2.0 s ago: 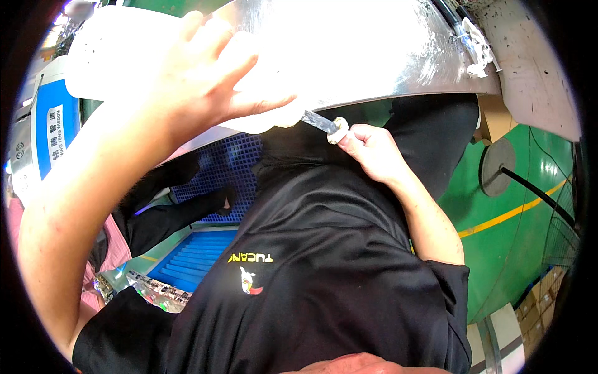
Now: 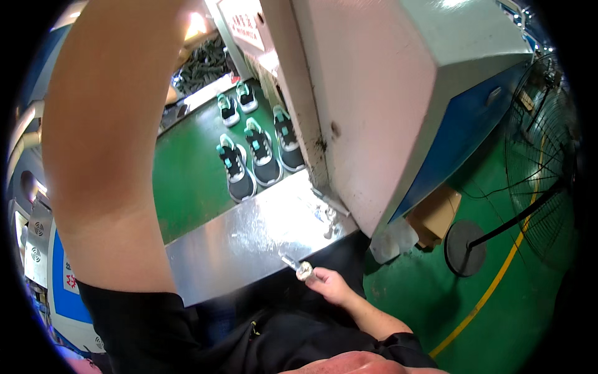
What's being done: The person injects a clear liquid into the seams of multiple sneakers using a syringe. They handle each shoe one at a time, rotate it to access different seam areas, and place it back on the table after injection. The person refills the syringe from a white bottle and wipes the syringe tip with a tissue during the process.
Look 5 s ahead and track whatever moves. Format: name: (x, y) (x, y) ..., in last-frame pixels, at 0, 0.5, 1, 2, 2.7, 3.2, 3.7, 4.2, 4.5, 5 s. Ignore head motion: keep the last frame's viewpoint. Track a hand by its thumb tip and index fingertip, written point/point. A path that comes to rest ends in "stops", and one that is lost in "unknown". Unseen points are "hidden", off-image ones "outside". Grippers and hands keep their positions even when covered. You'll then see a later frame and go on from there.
clear syringe with padded grips: (295, 266) (275, 259) (229, 261) (231, 269) (232, 262) (229, 268) (232, 289) (255, 291) (251, 287) (245, 278)
crumpled white tissue: (328, 220) (328, 220) (326, 215) (310, 225) (263, 290) (265, 275) (276, 266) (274, 290) (266, 305) (261, 304)
right hand: (305, 281)/(304, 281) (289, 278)/(287, 283) (322, 203)/(326, 201) (302, 208)/(303, 206) (250, 273)/(249, 262) (257, 265)/(259, 267) (270, 258)/(272, 256) (259, 283)/(256, 275) (256, 284)/(254, 278) (256, 281)/(242, 276)

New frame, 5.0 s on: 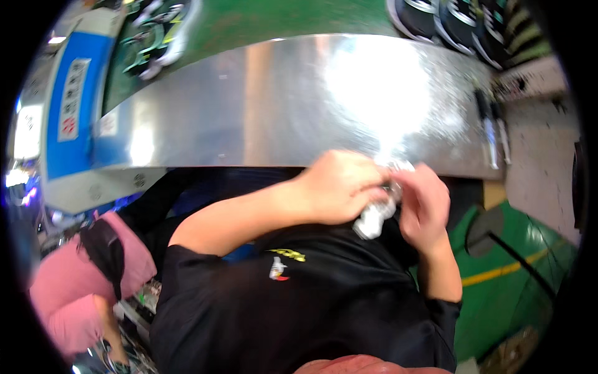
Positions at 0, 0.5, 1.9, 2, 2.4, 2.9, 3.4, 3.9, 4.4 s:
clear syringe with padded grips: (384, 163) (379, 143) (312, 132) (319, 134) (350, 143) (374, 144) (339, 78) (359, 62) (432, 40)
crumpled white tissue: (378, 208) (412, 149) (489, 116) stops
left hand: (382, 195)/(386, 180) (393, 153)/(407, 143) (319, 139)/(323, 115) (325, 143)/(330, 119) (342, 147)/(354, 126) (369, 150)/(377, 128) (324, 36)/(361, 54) (317, 16)/(378, 22) (165, 43)/(155, 51)
right hand: (406, 181)/(398, 167) (429, 138)/(422, 124) (372, 120)/(375, 111) (372, 127)/(375, 117) (387, 147)/(388, 138) (410, 150)/(409, 135) (329, 177)/(322, 98) (328, 143)/(329, 90) (386, 91)/(404, 54)

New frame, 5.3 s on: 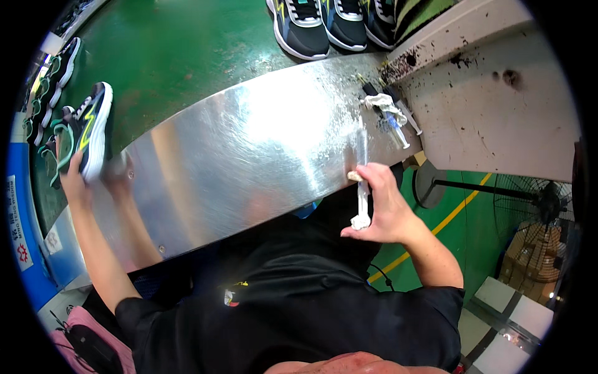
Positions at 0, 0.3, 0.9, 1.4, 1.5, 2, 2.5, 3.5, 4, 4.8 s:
clear syringe with padded grips: (362, 168) (367, 97) (372, 168) (365, 184) (365, 187) (346, 191) (251, 229) (268, 200) (278, 198) (283, 206)
black sneaker with mint trim and yellow bolt: (87, 134) (147, 168) (158, 176) (179, 184) (181, 186) (162, 207) (166, 220) (162, 217) (155, 206) (164, 193)
left hand: (79, 152)/(66, 137) (152, 220)/(107, 191) (119, 120)/(131, 120) (126, 119)/(138, 107) (114, 132)/(131, 115) (146, 175)/(144, 128) (165, 223)/(153, 145) (155, 208)/(147, 136) (144, 178)/(143, 132) (131, 163)/(155, 126)
right hand: (348, 230)/(360, 168) (348, 157)/(364, 95) (375, 225)/(367, 172) (376, 239)/(362, 186) (375, 249)/(364, 188) (482, 283)/(352, 152) outside/(221, 190) (458, 331)/(258, 189) (422, 280)/(283, 177) (391, 294)/(292, 190)

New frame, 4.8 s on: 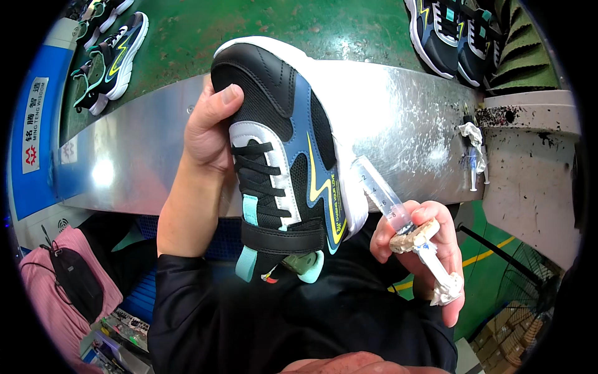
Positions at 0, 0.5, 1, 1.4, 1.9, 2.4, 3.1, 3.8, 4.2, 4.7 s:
clear syringe with padded grips: (397, 217) (398, 225) (408, 219) (404, 213) (403, 221) (399, 231) (394, 248) (390, 267) (391, 269) (379, 255)
black sneaker with mint trim and yellow bolt: (285, 154) (284, 156) (282, 160) (282, 158) (283, 157) (285, 152) (286, 154) (280, 167) (275, 164) (243, 182)
left hand: (222, 91)/(269, 60) (231, 96)/(259, 69) (234, 113)/(259, 67) (236, 114)/(264, 68) (238, 106)/(260, 66) (232, 92)/(263, 66) (226, 81)/(261, 65) (212, 63)/(239, 58) (211, 63)/(238, 56) (163, 142)/(177, 125)
right hand: (456, 329)/(419, 205) (457, 339)/(420, 222) (472, 334)/(435, 221) (470, 329)/(430, 216) (454, 333)/(428, 227) (457, 331)/(420, 234) (440, 337)/(414, 252) (439, 334)/(409, 270) (443, 332)/(406, 271) (424, 330)/(394, 258)

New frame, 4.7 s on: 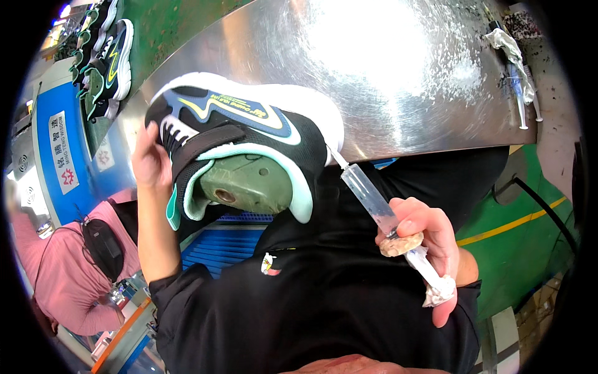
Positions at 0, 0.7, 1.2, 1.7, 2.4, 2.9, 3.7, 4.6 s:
clear syringe with padded grips: (383, 217) (355, 205) (336, 218) (334, 226) (360, 284) (429, 329) (427, 292) (483, 170)
black sneaker with mint trim and yellow bolt: (243, 140) (253, 161) (248, 153) (249, 153) (255, 158) (290, 152) (322, 113) (253, 143)
left hand: (152, 124)/(165, 105) (217, 234)/(230, 184) (237, 248)/(254, 195) (254, 252)/(289, 198) (269, 249)/(292, 224) (338, 232)/(370, 214) (392, 188)/(427, 165) (268, 231)/(297, 177)
right hand: (438, 332)/(401, 223) (387, 324)/(366, 216) (367, 337)/(344, 229) (364, 345)/(340, 243) outside/(367, 302) outside/(429, 364) (363, 355)/(409, 324) (402, 244)/(483, 187)

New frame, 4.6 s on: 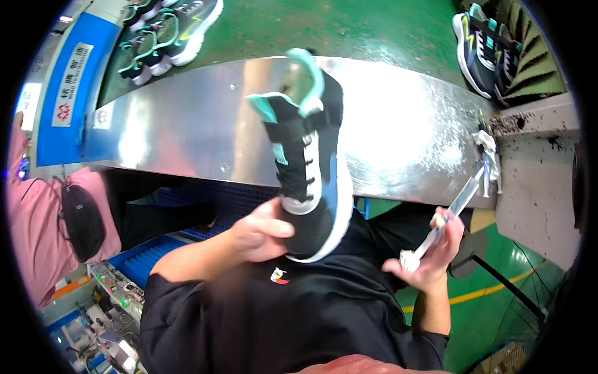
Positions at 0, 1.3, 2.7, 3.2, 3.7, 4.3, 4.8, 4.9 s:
clear syringe with padded grips: (450, 213) (454, 162) (444, 201) (445, 211) (458, 200) (440, 151) (437, 134) (438, 132)
black sneaker with mint trim and yellow bolt: (308, 159) (431, 26) stops
black sneaker with mint trim and yellow bolt: (192, 30) (192, 30) (192, 30) (325, 103) (311, 120) (272, 113) (263, 111) (270, 110)
left hand: (293, 230)/(320, 198) (173, 63)/(155, 54) (259, 95)/(249, 59) (309, 32)/(301, 29) (271, 75)/(291, 37) (272, 128)/(301, 51) (267, 127)/(299, 47) (267, 121)/(298, 46)
right hand: (384, 268)/(450, 222) (421, 169)/(470, 153) (418, 252)/(452, 187) (422, 269)/(456, 202) (495, 318)/(474, 186) unknown

